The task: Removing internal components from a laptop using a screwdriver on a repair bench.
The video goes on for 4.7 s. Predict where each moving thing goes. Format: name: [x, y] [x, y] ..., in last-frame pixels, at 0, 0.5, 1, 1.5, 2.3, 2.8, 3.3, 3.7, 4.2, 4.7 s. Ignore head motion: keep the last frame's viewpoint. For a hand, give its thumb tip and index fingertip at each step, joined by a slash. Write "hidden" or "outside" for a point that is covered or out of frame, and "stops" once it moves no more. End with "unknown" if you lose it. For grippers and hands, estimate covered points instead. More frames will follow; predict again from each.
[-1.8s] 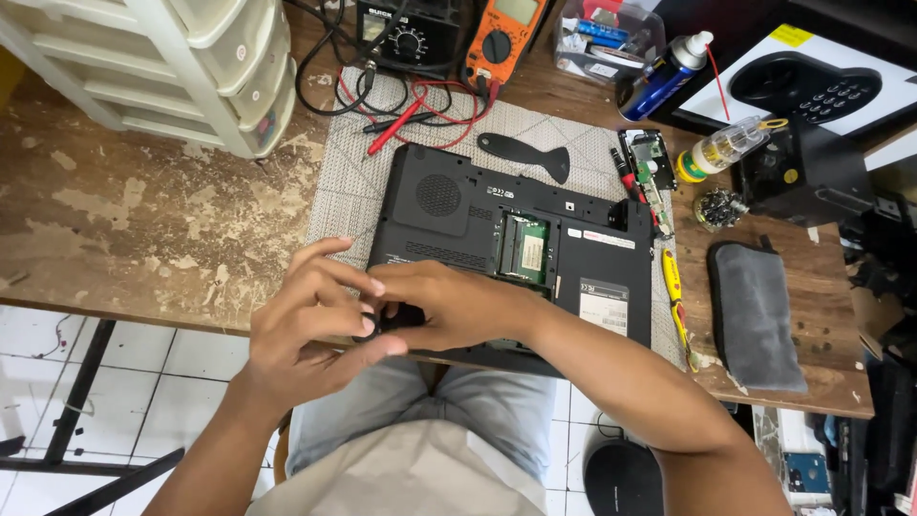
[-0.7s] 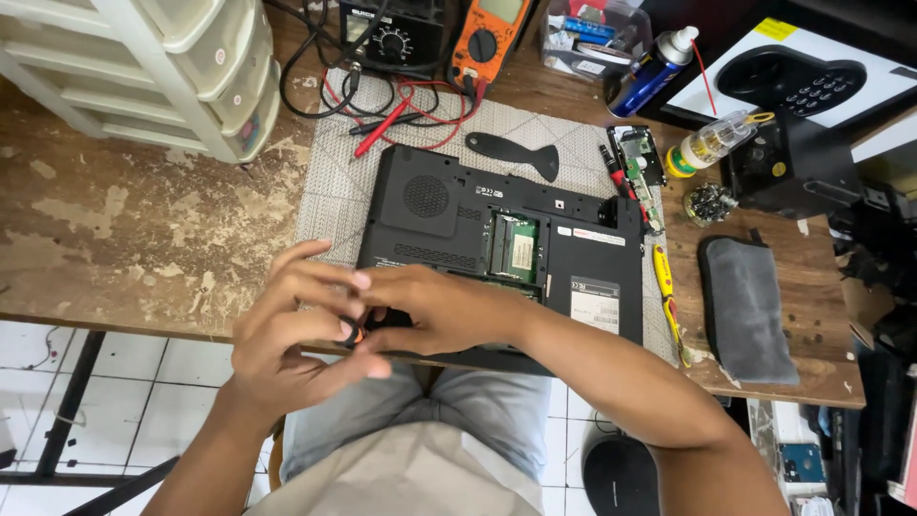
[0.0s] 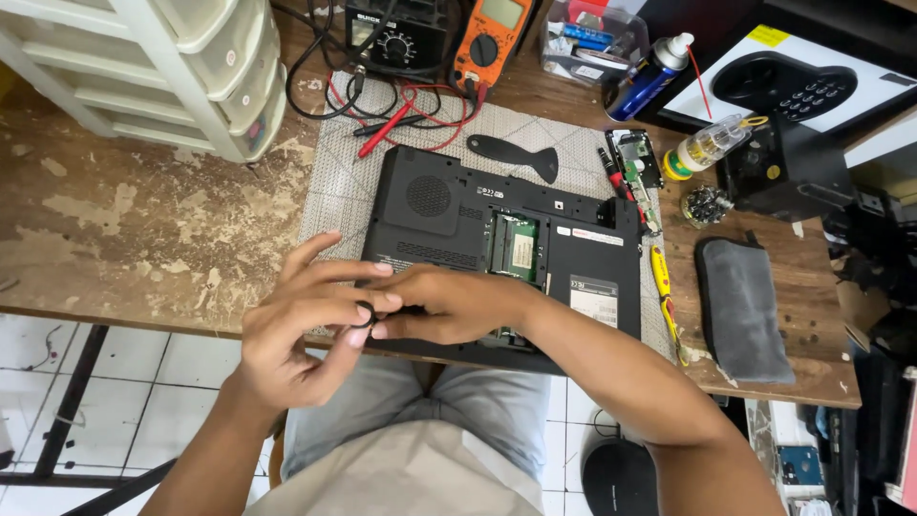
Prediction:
orange and black screwdriver: [367, 317] [363, 321] [363, 321] [366, 316] [367, 313] [370, 312] [370, 310] [372, 310] [361, 304] [487, 268]
left hand: [360, 321]/[362, 324] [354, 328]/[356, 331] [352, 326]/[356, 323] [353, 321]/[363, 316] [401, 337]/[361, 316] [401, 332]/[367, 319] [402, 331]/[367, 317] [399, 328]/[369, 321] [397, 326]/[359, 308] [450, 314]/[459, 270]
right hand: [373, 337]/[360, 338] [374, 336]/[360, 339] [373, 330]/[347, 329] [375, 334]/[360, 331] [371, 343]/[356, 322] [367, 345]/[357, 326] [372, 339]/[356, 327] [368, 346]/[354, 323] [370, 333]/[345, 319] [478, 281]/[484, 254]

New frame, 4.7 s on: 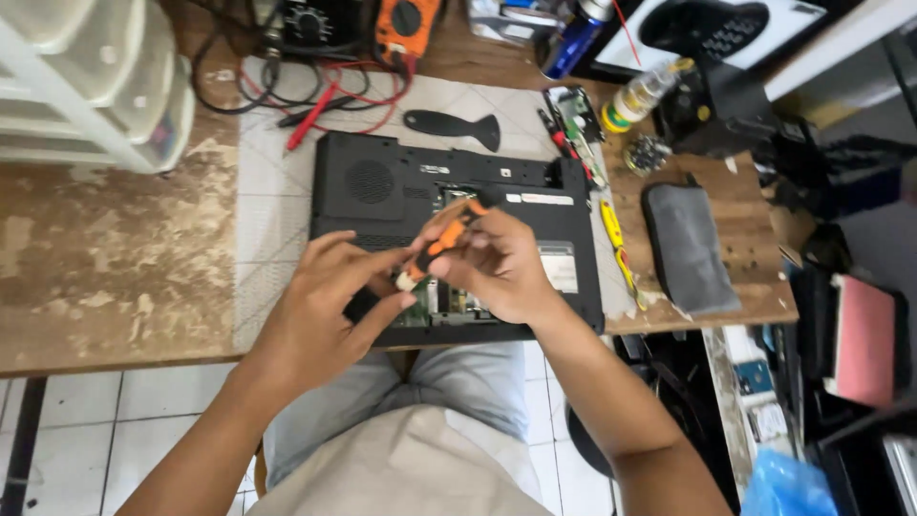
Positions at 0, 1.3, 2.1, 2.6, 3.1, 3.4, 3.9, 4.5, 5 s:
orange and black screwdriver: [437, 249] [453, 319] [456, 318] [463, 316] [447, 316] [462, 321] [462, 311] [455, 308] [440, 318]
left hand: [408, 301]/[409, 256] [433, 317]/[460, 298] [452, 322]/[466, 317] [451, 314]/[472, 315] [466, 334]/[470, 312] [461, 332]/[470, 326] [457, 316]/[472, 315] [439, 317]/[465, 315] [472, 343]/[459, 317]
right hand: [430, 263]/[431, 235] [434, 337]/[440, 325] [436, 340]/[442, 316] [442, 327]/[431, 317] [430, 334]/[429, 320] [423, 347]/[442, 337] [430, 332]/[426, 311] [437, 331]/[434, 296] [435, 335]/[443, 317]

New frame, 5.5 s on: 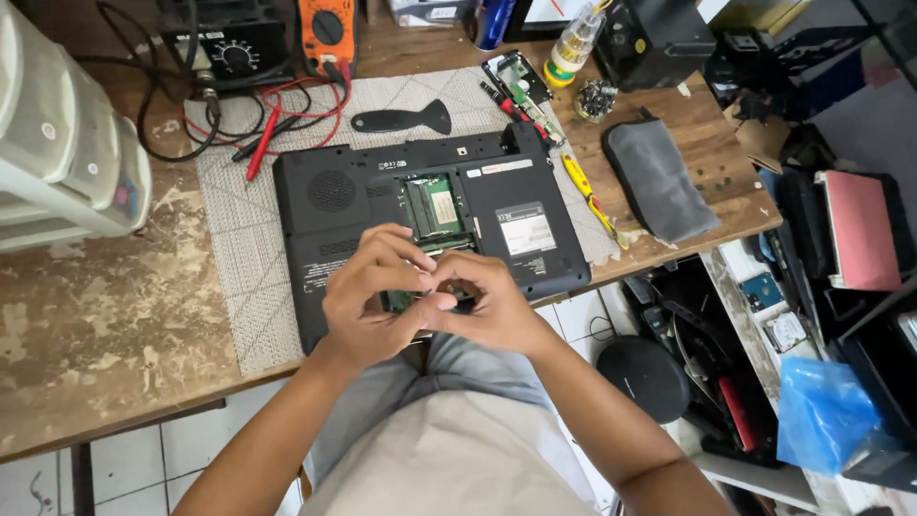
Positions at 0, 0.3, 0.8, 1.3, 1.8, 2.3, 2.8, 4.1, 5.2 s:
orange and black screwdriver: [428, 290] [435, 287] [429, 288] [415, 292] [421, 287] [439, 279] [444, 265] [434, 285] [432, 287]
left hand: [452, 295]/[433, 281] [430, 300]/[445, 288] [426, 304]/[446, 283] [452, 313]/[422, 292] [451, 305]/[431, 280] [441, 287]/[444, 279] [446, 280]/[452, 273] [466, 302]/[441, 277] [460, 306]/[439, 275]
right hand: [414, 320]/[430, 295] [425, 305]/[410, 283] [421, 311]/[407, 296] [417, 313]/[405, 304] [421, 308]/[423, 295] [412, 318]/[409, 285] [419, 306]/[422, 297] [424, 307]/[426, 296] [445, 311]/[419, 300]

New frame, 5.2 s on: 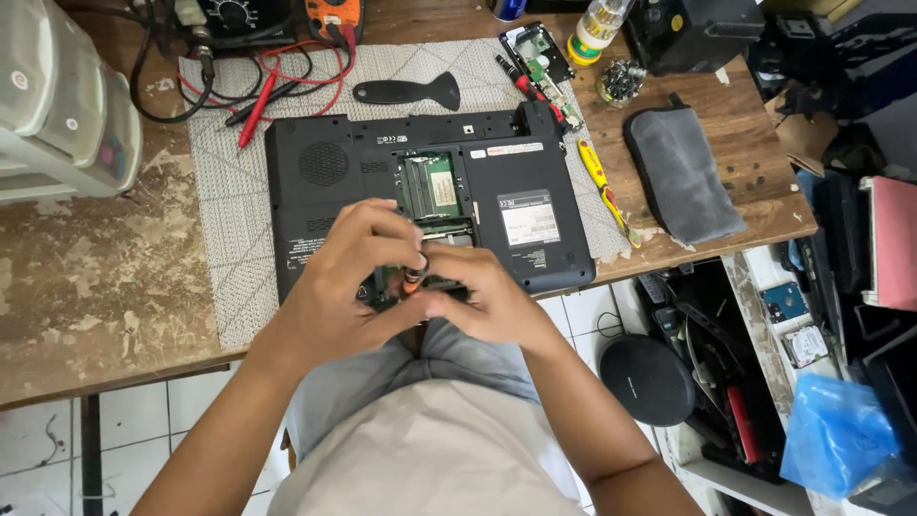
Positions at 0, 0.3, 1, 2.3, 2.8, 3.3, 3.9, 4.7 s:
left hand: [441, 300]/[420, 264] [433, 288]/[425, 282] [439, 304]/[407, 281] [418, 277]/[425, 271] [434, 288]/[415, 268] [442, 301]/[413, 273] [420, 297]/[407, 269] [413, 298]/[408, 271]
right hand: [425, 304]/[403, 287] [407, 315]/[407, 293] [408, 304]/[414, 283] [412, 302]/[401, 279] [413, 288]/[411, 289] [415, 300]/[412, 288] [404, 292]/[397, 287] [400, 296]/[399, 291]

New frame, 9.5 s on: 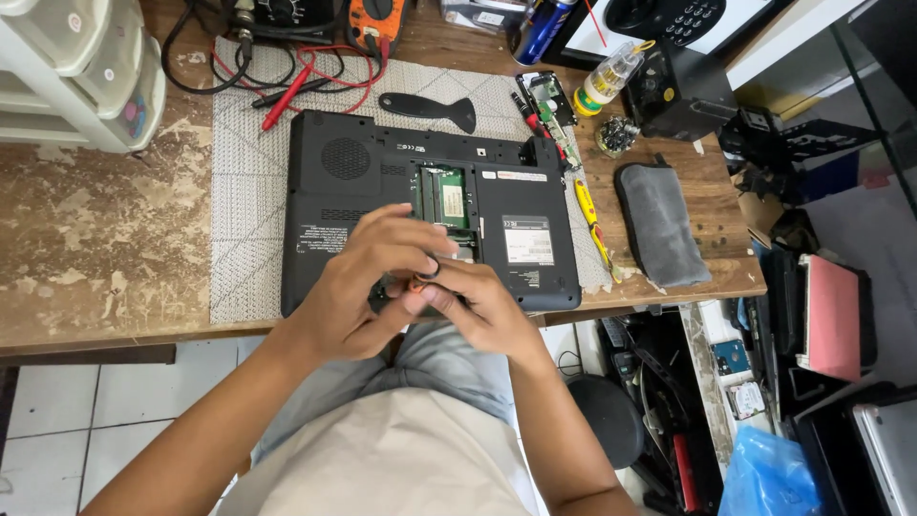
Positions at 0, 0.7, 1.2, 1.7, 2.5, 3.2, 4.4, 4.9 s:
orange and black screwdriver: [421, 278] [432, 274] [429, 274] [429, 275] [441, 274] [428, 278] [417, 272] [488, 239]
left hand: [429, 296]/[433, 272] [446, 280]/[442, 271] [453, 283]/[441, 271] [451, 293]/[439, 272] [440, 280]/[449, 276] [453, 299]/[439, 278] [451, 291]/[423, 263] [448, 273]/[446, 254]
right hand: [424, 283]/[405, 291] [406, 303]/[417, 279] [411, 293]/[425, 286] [404, 305]/[421, 284] [413, 309]/[413, 280] [422, 301]/[424, 283] [415, 291]/[411, 283] [468, 254]/[467, 234]

